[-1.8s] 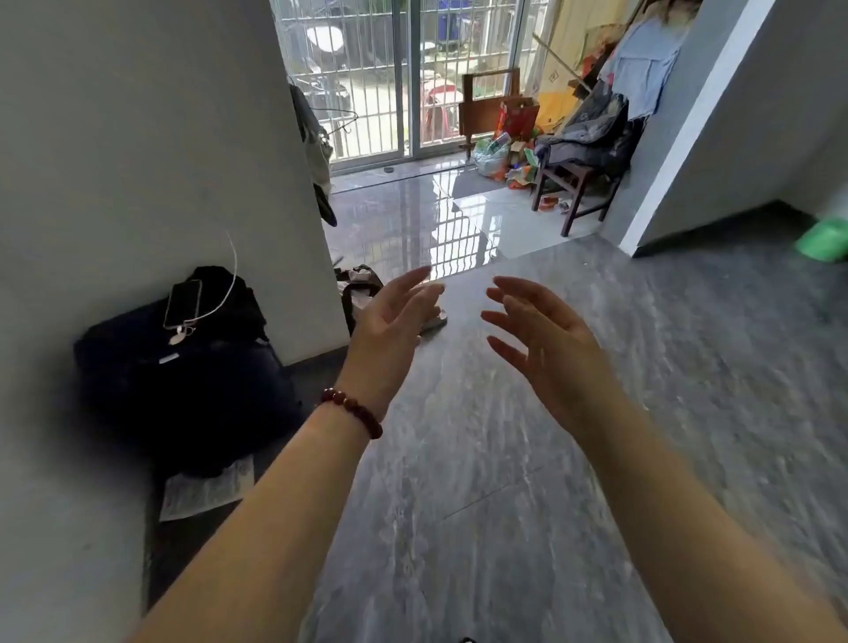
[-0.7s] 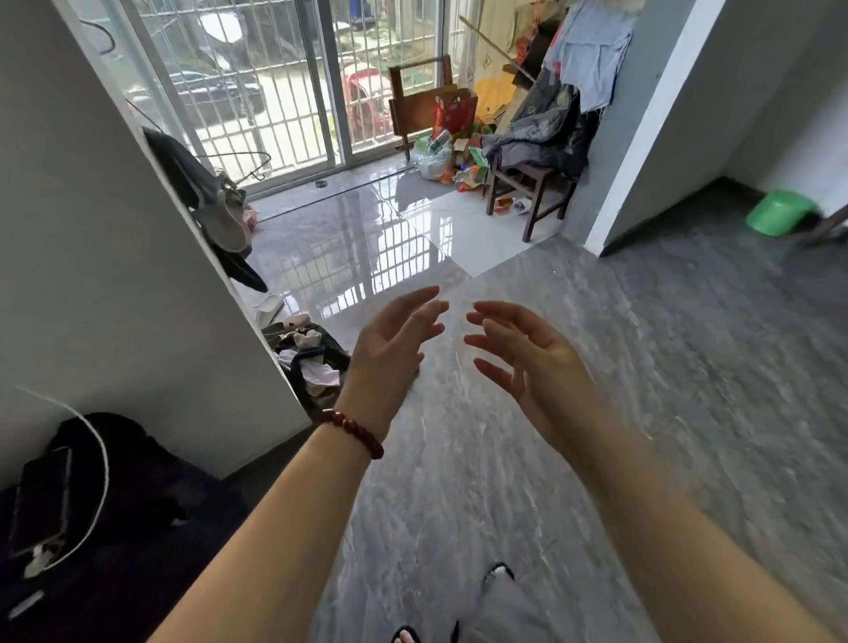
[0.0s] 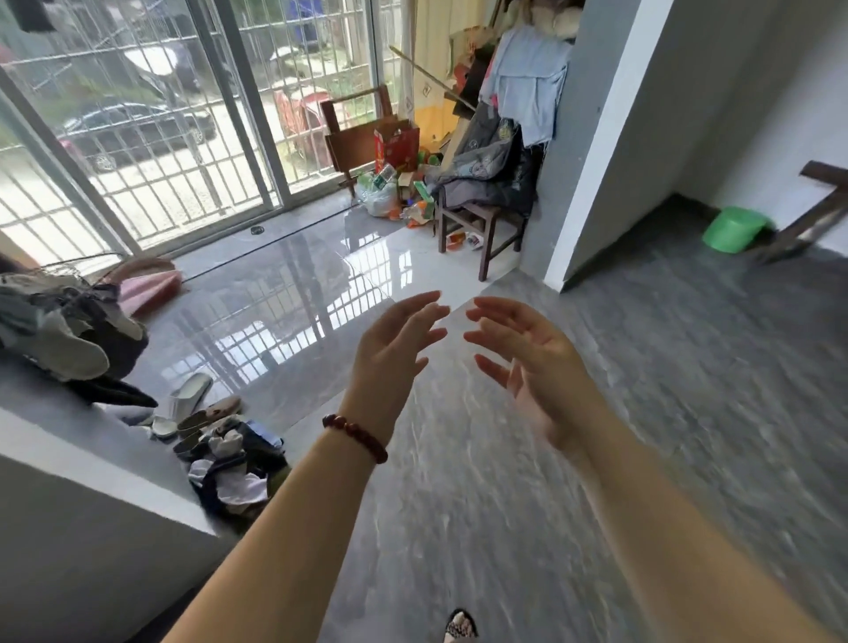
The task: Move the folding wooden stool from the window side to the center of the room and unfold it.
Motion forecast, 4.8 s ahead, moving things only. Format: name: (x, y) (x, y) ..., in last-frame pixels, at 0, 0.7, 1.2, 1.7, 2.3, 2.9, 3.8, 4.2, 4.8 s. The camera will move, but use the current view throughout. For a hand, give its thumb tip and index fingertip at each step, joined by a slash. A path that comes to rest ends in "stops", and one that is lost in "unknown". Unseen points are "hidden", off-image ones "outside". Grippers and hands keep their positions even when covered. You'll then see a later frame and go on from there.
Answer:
left hand: (438, 305)/(446, 295) (389, 138)/(397, 137) (363, 113)/(371, 117) (376, 69)/(382, 75) (334, 54)/(340, 55) (291, 38)/(295, 40) (318, 15)/(321, 17) (315, 11)/(318, 13) (307, 8)/(309, 9)
right hand: (478, 315)/(472, 299) (412, 155)/(408, 144) (380, 130)/(377, 122) (390, 81)/(388, 72) (347, 60)/(344, 53) (306, 47)/(302, 40) (329, 27)/(327, 20) (323, 19)/(321, 12) (314, 14)/(313, 8)

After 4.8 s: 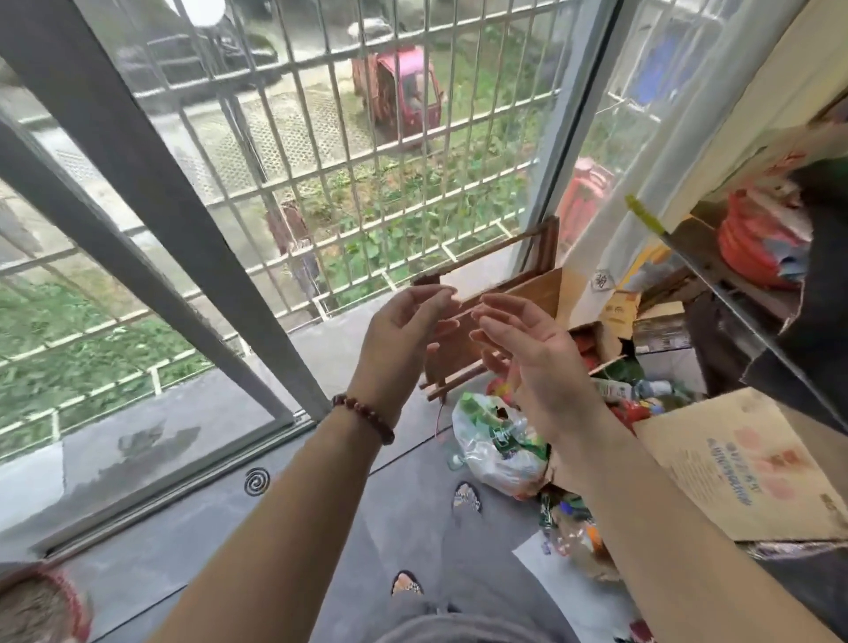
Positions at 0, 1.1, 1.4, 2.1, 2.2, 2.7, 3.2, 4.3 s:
left hand: (449, 290)/(458, 290) (499, 145)/(504, 148) (505, 145)/(509, 148) (486, 224)/(487, 226) (484, 232)/(483, 233) (473, 273)/(465, 263) (472, 281)/(467, 267) (470, 272)/(468, 273)
right hand: (479, 320)/(480, 298) (520, 164)/(523, 150) (513, 163)/(517, 150) (490, 229)/(492, 222) (488, 237)/(488, 229) (488, 258)/(482, 247) (496, 269)/(486, 248) (505, 263)/(498, 263)

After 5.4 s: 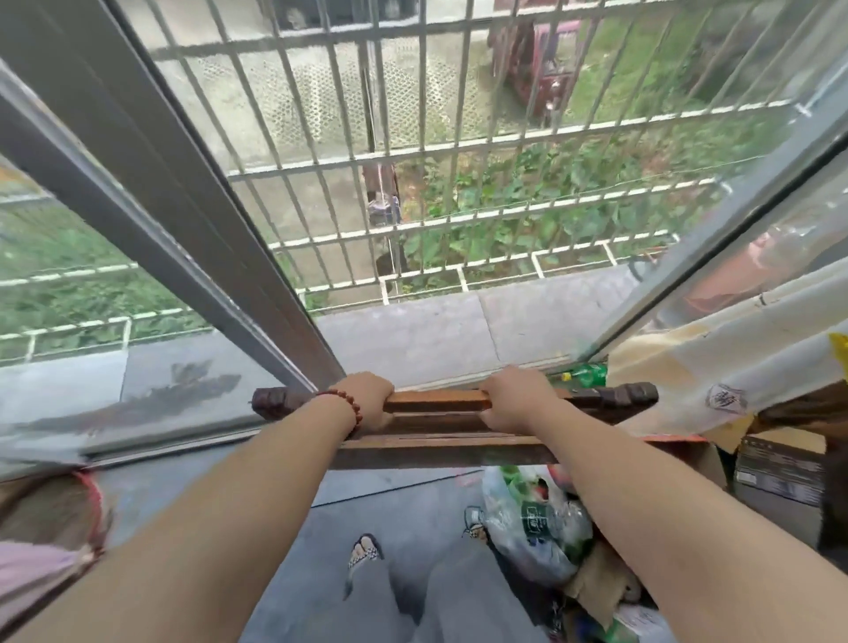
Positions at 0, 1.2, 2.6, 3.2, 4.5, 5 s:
folding wooden stool: (448, 424) (342, 536) outside outside hidden hidden
left hand: (395, 411)/(385, 404) (275, 529)/(270, 522) outside outside unknown
right hand: (478, 408)/(485, 401) (383, 494)/(389, 494) outside outside unknown

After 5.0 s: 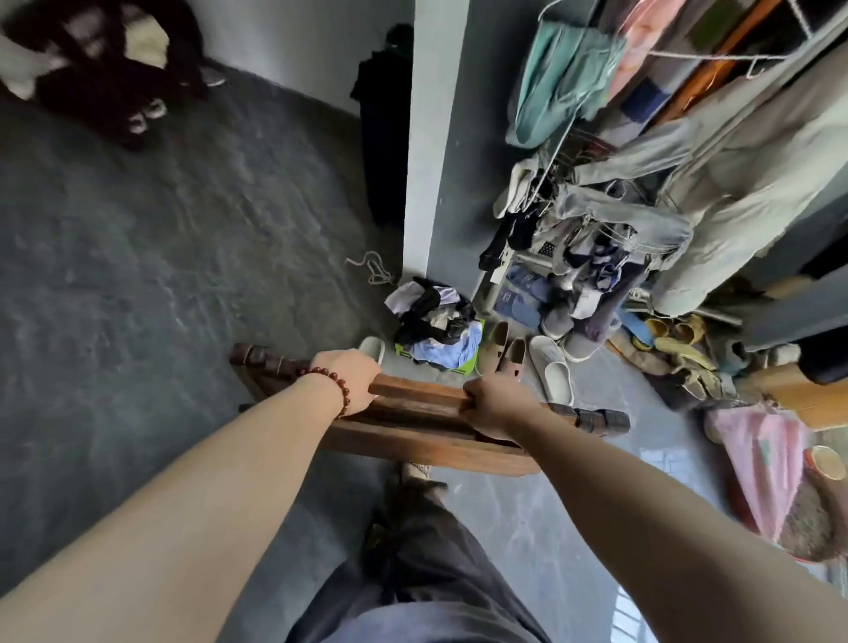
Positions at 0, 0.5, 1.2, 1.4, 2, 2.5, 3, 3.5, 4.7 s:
folding wooden stool: (419, 420) (362, 304) (266, 183) (244, 158) (246, 97) (244, 48) (219, 43) (152, 79) (66, 95)
right hand: (466, 406)/(471, 407) (403, 292)/(407, 296) (301, 172)/(309, 179) (277, 154)/(285, 162) (277, 98)/(280, 98) (270, 52)/(270, 52) (230, 54)/(238, 65) (151, 97)/(146, 97) (46, 107)/(47, 110)

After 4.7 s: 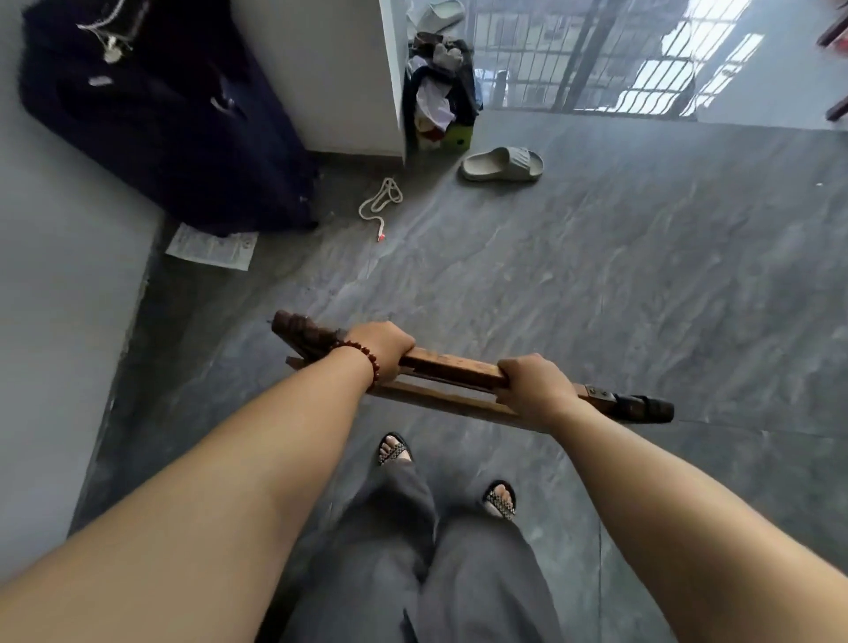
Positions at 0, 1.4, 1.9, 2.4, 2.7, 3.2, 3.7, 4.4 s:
folding wooden stool: (453, 384) (443, 455) (439, 437) (427, 397) (438, 391) (457, 371) (450, 369) (456, 339)
left hand: (406, 359)/(403, 357) (418, 455)/(403, 454) (424, 435)/(408, 445) (420, 408)/(429, 423) (436, 409)/(434, 417) (462, 380)/(457, 393) (448, 383)/(452, 388) (477, 353)/(474, 357)
right hand: (498, 384)/(498, 386) (442, 445)/(446, 472) (454, 407)/(456, 415) (426, 380)/(433, 375) (435, 414)/(433, 411) (453, 434)/(452, 424) (419, 447)/(425, 438) (451, 400)/(451, 409)

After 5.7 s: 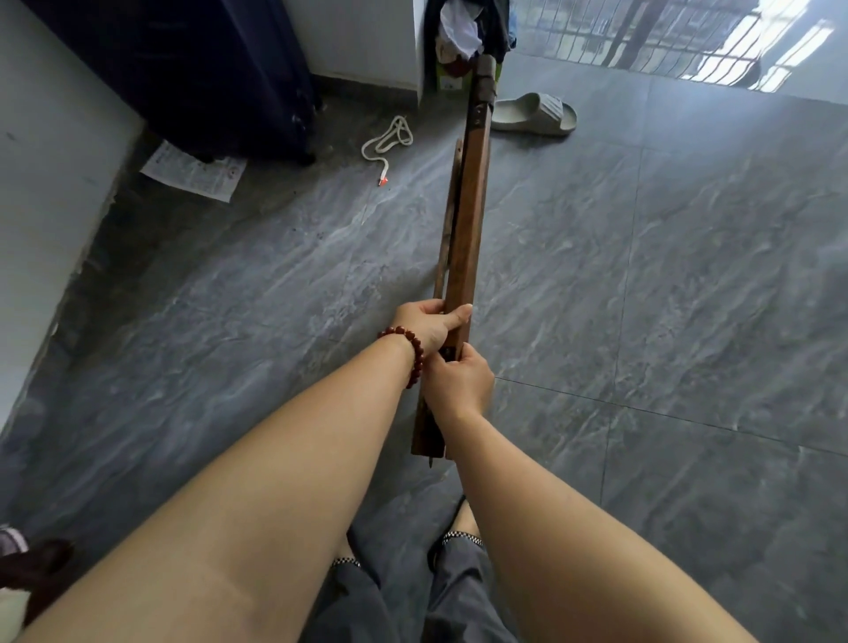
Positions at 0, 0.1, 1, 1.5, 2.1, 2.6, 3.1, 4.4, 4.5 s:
folding wooden stool: (457, 265) (464, 273) (440, 342) (437, 367) (439, 387) (432, 403) (428, 393) (449, 421) (451, 424)
left hand: (473, 308)/(465, 312) (476, 318)/(470, 322) (400, 399)/(436, 421) (404, 448)/(455, 447) (422, 458)/(410, 421) (418, 443)/(419, 448) (414, 434)/(413, 441) (425, 470)/(427, 484) (426, 474)/(427, 485)
right hand: (432, 341)/(431, 358) (434, 352)/(430, 367) (401, 411)/(423, 388) (401, 419)/(433, 381) (425, 463)/(444, 424) (434, 459)/(457, 442) (432, 442)/(456, 422) (450, 471)/(467, 446) (449, 474)/(467, 450)

